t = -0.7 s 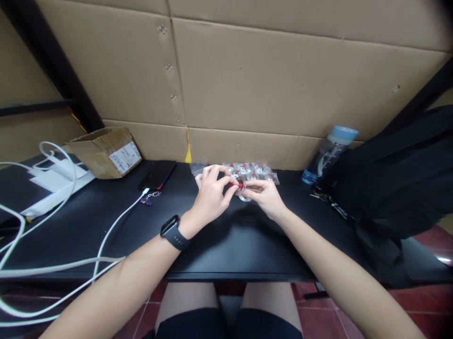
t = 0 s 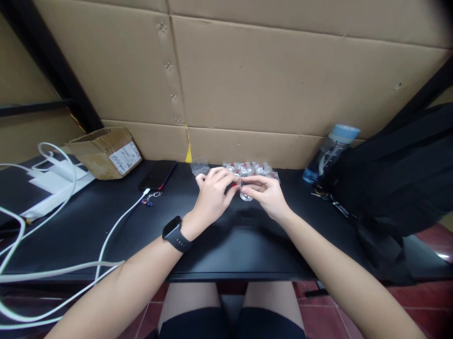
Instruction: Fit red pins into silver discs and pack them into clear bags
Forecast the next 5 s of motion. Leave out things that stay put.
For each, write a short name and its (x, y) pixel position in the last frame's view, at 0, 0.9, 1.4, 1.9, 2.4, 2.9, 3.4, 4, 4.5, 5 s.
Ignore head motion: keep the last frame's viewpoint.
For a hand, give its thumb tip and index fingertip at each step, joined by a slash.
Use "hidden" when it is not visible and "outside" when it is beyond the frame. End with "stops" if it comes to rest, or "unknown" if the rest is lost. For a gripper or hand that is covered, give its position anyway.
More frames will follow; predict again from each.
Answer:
silver disc with red pin: (246, 195) (246, 195) (246, 195) (246, 195) (246, 195) (245, 195) (239, 184) (239, 190) (246, 191) (252, 188)
empty clear plastic bag: (199, 169) (199, 169) (199, 169) (199, 169) (199, 169) (199, 169) (199, 169) (199, 169) (199, 169) (212, 176)
left hand: (236, 184)/(238, 185) (237, 187)/(235, 180) (236, 184)/(233, 180) (237, 182)/(237, 176) (238, 190)/(241, 191) (231, 191)/(231, 192) (234, 185)/(232, 186) (234, 193)/(235, 193) (223, 190)/(222, 185) (215, 194)/(214, 191)
right hand: (243, 192)/(242, 180) (243, 193)/(244, 182) (244, 186)/(241, 186) (244, 187)/(242, 189) (247, 186)/(245, 189) (246, 192)/(246, 191) (241, 186)/(240, 189) (237, 197)/(234, 185) (242, 203)/(240, 187) (246, 201)/(244, 184)

